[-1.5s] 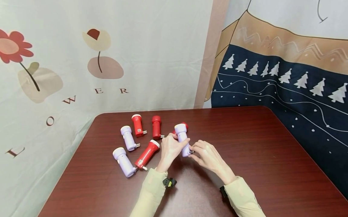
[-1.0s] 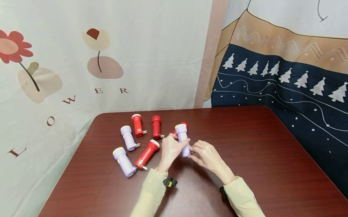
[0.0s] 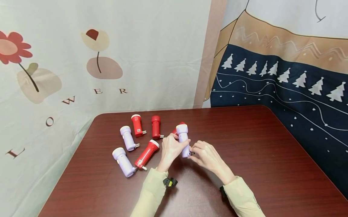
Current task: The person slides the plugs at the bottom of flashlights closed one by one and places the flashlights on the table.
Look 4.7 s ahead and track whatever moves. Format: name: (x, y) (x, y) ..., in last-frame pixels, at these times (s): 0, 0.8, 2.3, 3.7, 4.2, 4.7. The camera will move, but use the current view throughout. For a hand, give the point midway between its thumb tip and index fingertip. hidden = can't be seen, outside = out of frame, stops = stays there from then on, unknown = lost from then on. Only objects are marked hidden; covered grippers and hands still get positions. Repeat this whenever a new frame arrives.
lavender flashlight: (184, 141) (184, 142) (189, 142) (229, 141) stops
left hand: (179, 141) (180, 142) (185, 142) (226, 138) (220, 136) (192, 127)
right hand: (185, 156) (185, 156) (189, 155) (235, 139) (231, 137) (225, 141)

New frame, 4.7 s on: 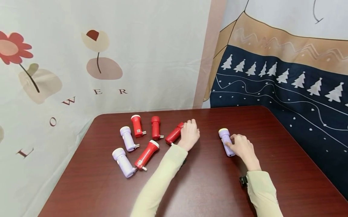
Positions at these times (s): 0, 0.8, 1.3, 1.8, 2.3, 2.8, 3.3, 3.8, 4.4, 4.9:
all-red flashlight: (175, 134) (177, 133) (177, 133) (178, 133) (180, 133) (184, 132) (188, 133) (189, 134) stops
left hand: (191, 127) (172, 135) (171, 136) (172, 137) (174, 134) (179, 133) (184, 133) (185, 134) stops
right hand: (224, 141) (224, 143) (225, 142) (223, 139) (212, 138) (197, 142) (190, 146) stops

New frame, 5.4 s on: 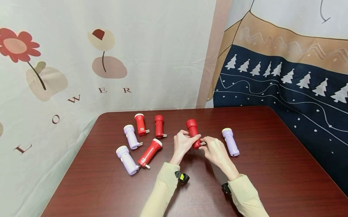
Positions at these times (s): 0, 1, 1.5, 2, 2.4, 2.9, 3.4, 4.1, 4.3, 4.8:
all-red flashlight: (194, 134) (194, 135) (194, 135) (194, 135) (195, 135) (197, 133) (208, 139) (219, 142) stops
left hand: (191, 135) (191, 136) (190, 137) (190, 137) (191, 137) (194, 134) (204, 139) (216, 141) stops
right hand: (196, 145) (195, 147) (194, 147) (194, 148) (195, 148) (199, 145) (226, 139) (227, 142) stops

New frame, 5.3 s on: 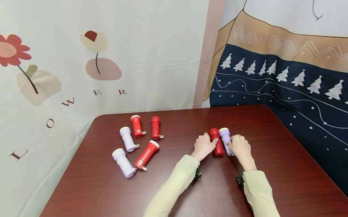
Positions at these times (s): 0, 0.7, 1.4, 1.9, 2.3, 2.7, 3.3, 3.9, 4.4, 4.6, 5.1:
red flashlight with white rim: (147, 155) (147, 155) (147, 155) (149, 152) (149, 153) (149, 153) (151, 154) (158, 151) (166, 143) (169, 142) (176, 139)
left hand: (208, 141) (181, 141) (148, 145) (143, 155) (142, 156) (142, 157) (145, 156) (153, 150) (161, 142) (165, 141) (171, 137)
right hand: (224, 142) (225, 142) (225, 142) (225, 142) (225, 142) (225, 142) (225, 141) (218, 139) (207, 140) (202, 140) (191, 146)

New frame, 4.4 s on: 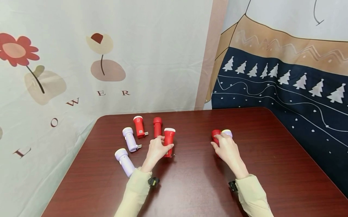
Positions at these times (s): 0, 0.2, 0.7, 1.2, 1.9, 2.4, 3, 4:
red flashlight with white rim: (169, 143) (172, 141) (178, 138) (182, 137) stops
left hand: (164, 143) (167, 141) (173, 138) (177, 137) stops
right hand: (208, 141) (204, 141) (193, 146) (186, 149) stops

